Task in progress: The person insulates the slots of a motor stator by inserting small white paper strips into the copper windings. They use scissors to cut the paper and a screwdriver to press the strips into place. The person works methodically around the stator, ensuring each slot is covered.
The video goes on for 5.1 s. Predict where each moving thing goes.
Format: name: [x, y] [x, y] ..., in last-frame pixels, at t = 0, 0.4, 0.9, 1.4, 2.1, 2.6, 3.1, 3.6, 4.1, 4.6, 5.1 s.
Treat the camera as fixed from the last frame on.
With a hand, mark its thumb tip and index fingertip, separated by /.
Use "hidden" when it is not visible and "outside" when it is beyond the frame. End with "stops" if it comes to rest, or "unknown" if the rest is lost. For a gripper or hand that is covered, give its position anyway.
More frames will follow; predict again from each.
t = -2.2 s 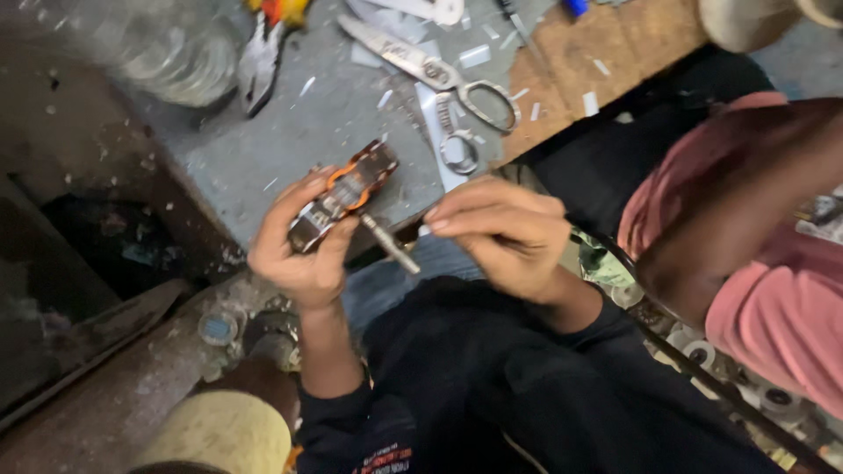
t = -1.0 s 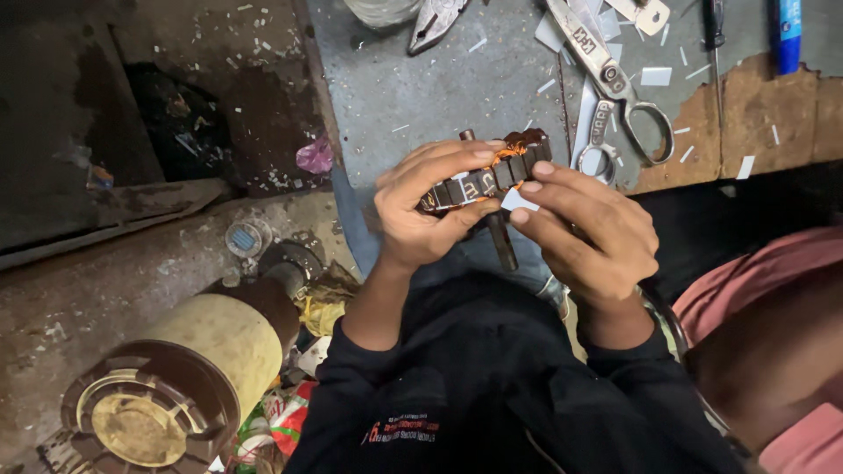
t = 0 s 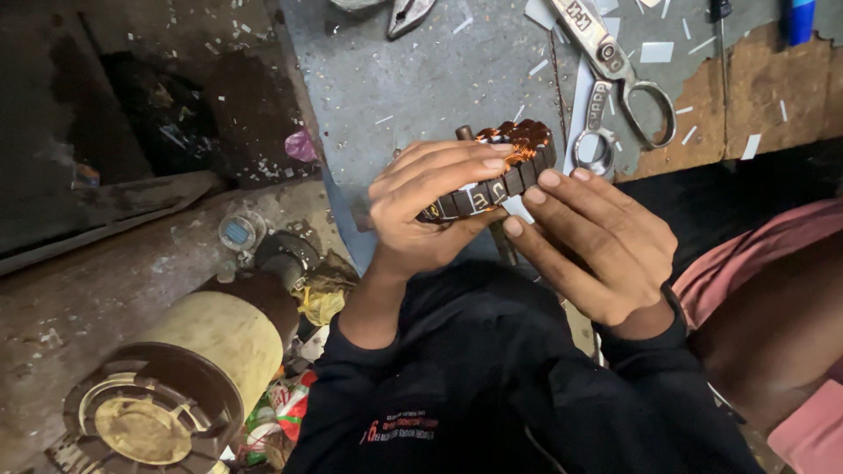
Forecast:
copper-wound stator with shaft: [490, 178] [498, 178] [498, 178] [499, 179] [495, 181] [486, 181] [480, 179] [483, 183] [493, 186] [486, 141] [485, 126]
black-handled screwdriver: [722, 29] [722, 29] [722, 29] [722, 29] [722, 29] [722, 29] [722, 29] [722, 29] [722, 29] [722, 29] [687, 53]
left hand: [510, 202]/[494, 163] [514, 211]/[499, 161] [517, 209]/[497, 163] [514, 212]/[498, 166] [513, 218]/[500, 174] [518, 235]/[495, 189] [514, 240]/[492, 192] [516, 234]/[487, 186] [510, 229]/[481, 180] [489, 179]/[452, 124] [488, 162]/[469, 105]
right hand: [518, 224]/[507, 214] [516, 218]/[510, 206] [515, 216]/[510, 205] [520, 222]/[513, 207] [518, 216]/[525, 202] [504, 222]/[517, 174] [500, 219]/[514, 176] [497, 225]/[514, 162] [498, 211]/[512, 162] [749, 62]/[771, 55] [745, 99]/[789, 78]

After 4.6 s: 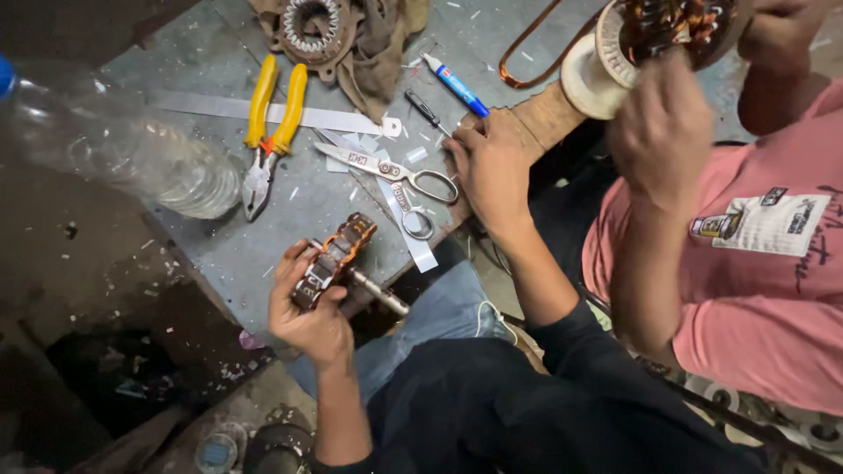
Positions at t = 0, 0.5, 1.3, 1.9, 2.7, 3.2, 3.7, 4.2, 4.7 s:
copper-wound stator with shaft: [333, 261] [337, 248] [348, 245] [351, 243] [350, 245] [350, 247] [331, 241] [310, 217] [304, 214]
black-handled screwdriver: [433, 120] [420, 143] [395, 187] [382, 204] [457, 177] [450, 182] [413, 214] [435, 80] [436, 76]
left hand: [350, 282]/[304, 263] [340, 273]/[300, 248] [329, 288]/[282, 258] [330, 284]/[286, 254] [318, 276]/[286, 263] [327, 278]/[294, 261] [313, 267]/[285, 249] [260, 221]/[233, 206] [233, 234]/[194, 233]
right hand: [450, 143]/[459, 135] [462, 161]/[470, 142] [331, 248]/[348, 205] [323, 257]/[310, 237] [367, 244]/[387, 209] [356, 232]/[377, 210] [330, 259]/[344, 243] [440, 123]/[441, 103] [400, 224]/[388, 195]

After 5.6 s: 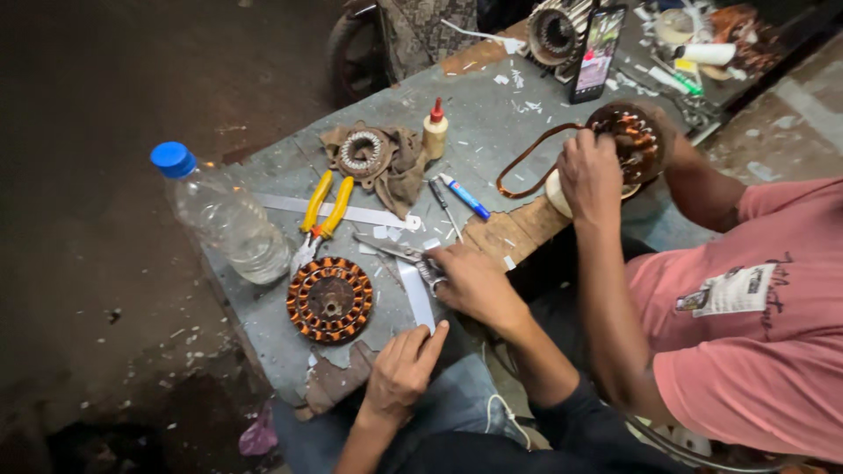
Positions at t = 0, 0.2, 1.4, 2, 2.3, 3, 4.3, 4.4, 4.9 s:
small white paper piece: hidden hidden hidden hidden [378, 311] [377, 314] [389, 330] [391, 331] [423, 316]
large silver scissors: [419, 259] [427, 260] [427, 333] [430, 324] [429, 316] [426, 328] [424, 262] [418, 258] [446, 248]
long white paper strip: [416, 292] [415, 287] [429, 286] [418, 257] [423, 251] stops
left hand: [428, 354]/[439, 325] [420, 348]/[433, 321] [384, 318]/[370, 297] [383, 317]/[370, 298] [376, 317]/[372, 299] [379, 316]/[361, 297] [383, 337]/[384, 323] [385, 338]/[385, 323] [424, 333]/[415, 315]
right hand: [443, 286]/[431, 250] [457, 298]/[443, 260] [418, 390]/[411, 325] [412, 383]/[412, 327] [426, 374]/[417, 321] [417, 386]/[413, 327] [427, 305]/[420, 255] [434, 303]/[422, 256] [432, 327]/[428, 316]

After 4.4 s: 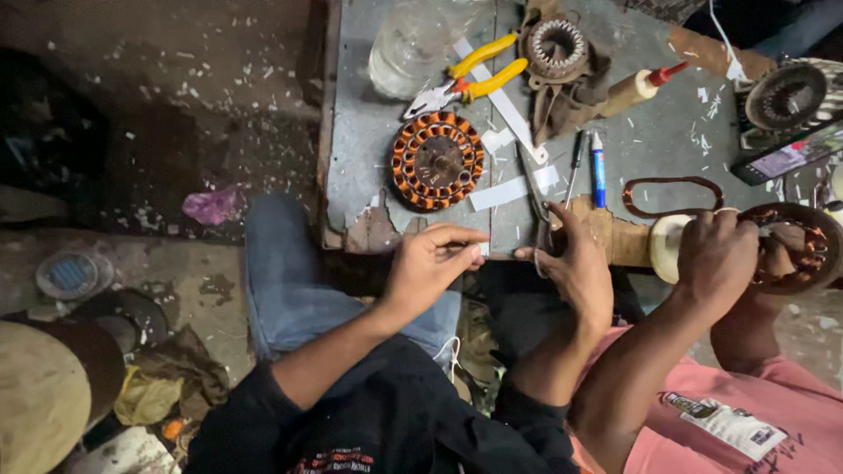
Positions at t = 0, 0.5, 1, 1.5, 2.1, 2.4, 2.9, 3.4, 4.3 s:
copper-wound stator with shaft: [437, 161] [437, 161] [437, 161] [457, 175] [462, 166] [463, 164] [451, 191] [458, 178] [456, 162]
small white paper piece: [483, 249] [517, 265] [540, 226] [540, 225] [539, 225] [539, 222] [531, 219] [524, 216] [534, 211]
large silver scissors: [540, 208] [586, 230] stops
left hand: [474, 250]/[484, 238] [500, 277]/[504, 254] [435, 150]/[435, 127] [471, 139]/[473, 105] [486, 139]/[489, 113] [483, 140]/[486, 115] [456, 165]/[456, 144] [476, 148]/[476, 125] [481, 130]/[484, 108]
right hand: [522, 259]/[550, 212] [520, 284]/[528, 273] [541, 234]/[553, 229] [543, 235]/[556, 226] [544, 228]/[554, 221] [545, 230]/[554, 223] [533, 228]/[542, 223] [531, 227]/[542, 222] [537, 223]/[548, 215]

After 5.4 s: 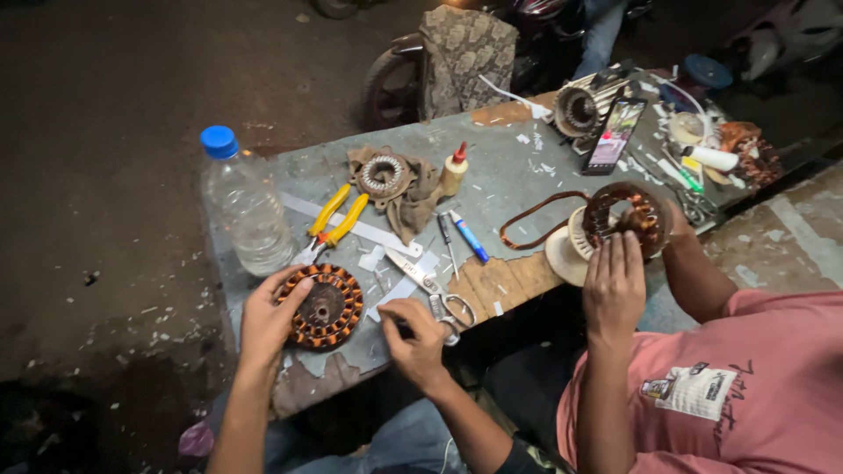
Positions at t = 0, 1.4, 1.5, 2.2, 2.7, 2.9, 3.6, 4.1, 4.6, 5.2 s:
small white paper piece: [375, 313] [377, 313] [374, 312] [373, 305] [370, 322] [372, 324] [371, 328] [385, 324] [408, 327] [395, 326]
left hand: [309, 286]/[306, 270] [312, 286]/[308, 270] [313, 285]/[308, 269] [316, 282]/[305, 263] [311, 292]/[301, 273] [309, 296]/[301, 278] [306, 291]/[305, 277] [306, 286]/[307, 273] [329, 326]/[313, 291] [334, 332]/[317, 297]
right hand: [385, 315]/[386, 308] [385, 321]/[384, 311] [384, 321]/[383, 312] [377, 309]/[376, 302] [380, 325]/[380, 317] [381, 330]/[380, 323] [384, 339]/[381, 327] [393, 332]/[393, 323] [412, 330]/[416, 319] [400, 329]/[403, 320]

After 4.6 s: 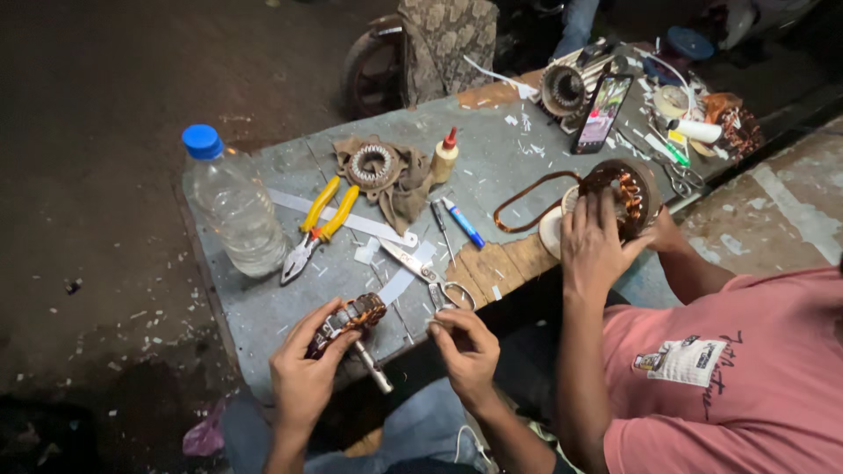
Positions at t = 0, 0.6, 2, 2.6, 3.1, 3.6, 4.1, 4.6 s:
copper-wound stator with shaft: [346, 325] [348, 329] [335, 339] [341, 344] [353, 339] [348, 337] [332, 342] [335, 340]
small white paper piece: [431, 325] [419, 326] [356, 340] [358, 345] [371, 340] [363, 338] [352, 340] [352, 338]
left hand: [354, 334]/[333, 301] [359, 339]/[338, 306] [348, 354]/[327, 319] [348, 355]/[336, 326] [361, 349]/[350, 318] [357, 340]/[349, 312] [349, 347]/[337, 322] [349, 346]/[339, 320]
right hand: [435, 327]/[438, 316] [424, 329]/[427, 320] [366, 342]/[359, 339] [378, 337]/[368, 337] [391, 339]/[379, 338] [378, 345]/[366, 338] [362, 341]/[352, 341] [364, 345]/[351, 339]

